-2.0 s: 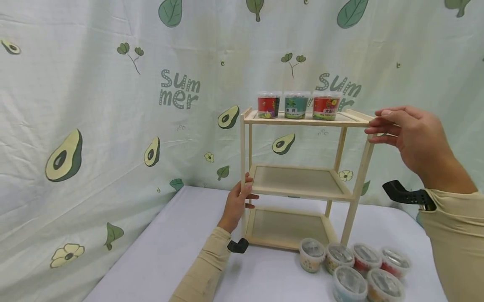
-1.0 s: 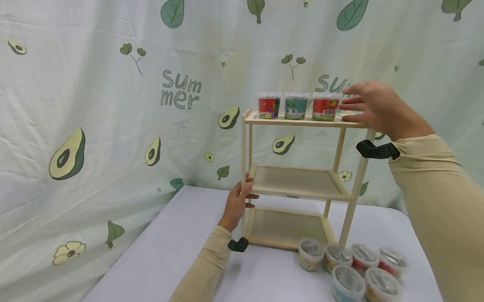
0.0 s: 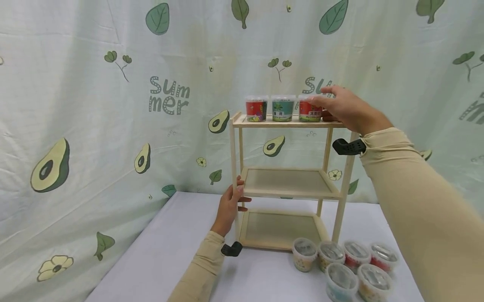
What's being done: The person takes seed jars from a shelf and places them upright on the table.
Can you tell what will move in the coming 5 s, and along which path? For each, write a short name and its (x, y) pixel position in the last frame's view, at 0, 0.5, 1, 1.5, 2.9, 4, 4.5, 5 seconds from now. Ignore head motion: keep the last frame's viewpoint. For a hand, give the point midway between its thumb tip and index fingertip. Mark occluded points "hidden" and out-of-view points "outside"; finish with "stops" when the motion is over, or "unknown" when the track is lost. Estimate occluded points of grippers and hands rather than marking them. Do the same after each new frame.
seed jar with red label: (311, 108) (311, 108) (316, 106) (319, 103) (334, 104) (326, 131) (316, 157) (309, 176)
right hand: (319, 89) (316, 90) (319, 89) (324, 88) (347, 93) (338, 121) (328, 148) (320, 168)

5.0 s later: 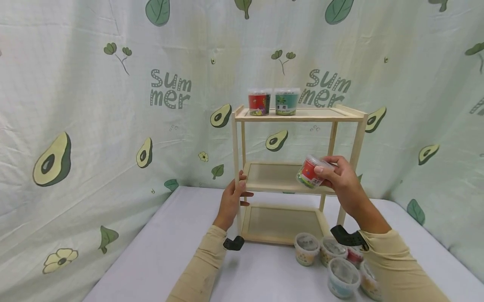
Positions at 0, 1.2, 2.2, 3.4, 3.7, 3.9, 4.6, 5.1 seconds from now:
seed jar with red label: (313, 172) (291, 216) (270, 243) (276, 247) stops
right hand: (324, 164) (296, 211) (272, 242) (275, 248) (279, 248) stops

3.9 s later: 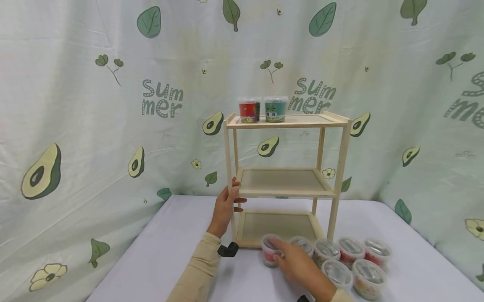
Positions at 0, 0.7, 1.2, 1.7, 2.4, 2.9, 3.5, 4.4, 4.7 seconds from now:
right hand: (274, 252) (273, 254) (274, 253) (275, 244) (283, 218) (289, 185) (290, 160) (294, 136) (294, 126)

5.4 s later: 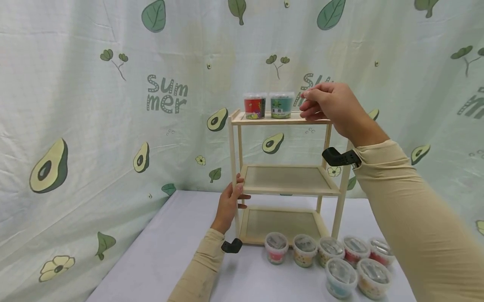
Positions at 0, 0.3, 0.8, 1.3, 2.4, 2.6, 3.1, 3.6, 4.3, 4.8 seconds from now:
right hand: (306, 95) (303, 92) (294, 93) (289, 92) (284, 98) (286, 98) (286, 97) (286, 96) (290, 94) (291, 92)

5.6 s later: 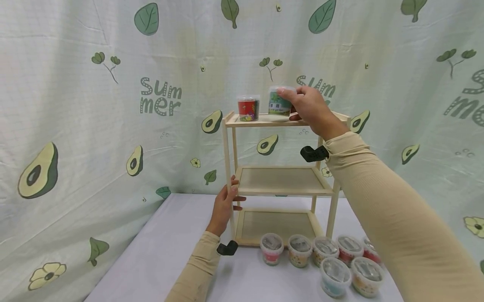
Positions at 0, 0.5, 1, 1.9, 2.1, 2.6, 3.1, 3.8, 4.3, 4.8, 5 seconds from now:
seed jar with teal label: (281, 101) (285, 100) (293, 101) (295, 129) (296, 142) (298, 159) (298, 177) (295, 199) (293, 212) (290, 227) (289, 234)
right hand: (285, 93) (290, 90) (300, 88) (304, 116) (305, 129) (307, 150) (308, 168) (304, 193) (301, 205) (296, 221) (294, 229)

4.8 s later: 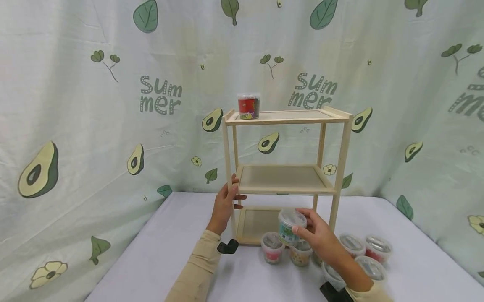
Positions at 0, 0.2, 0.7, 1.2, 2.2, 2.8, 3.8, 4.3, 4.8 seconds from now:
seed jar with teal label: (291, 226) (290, 234) (296, 251) (295, 267) (295, 272) (300, 274) stops
right hand: (297, 220) (295, 228) (300, 245) (298, 264) (295, 271) (300, 272) (304, 256) (301, 235) (302, 209)

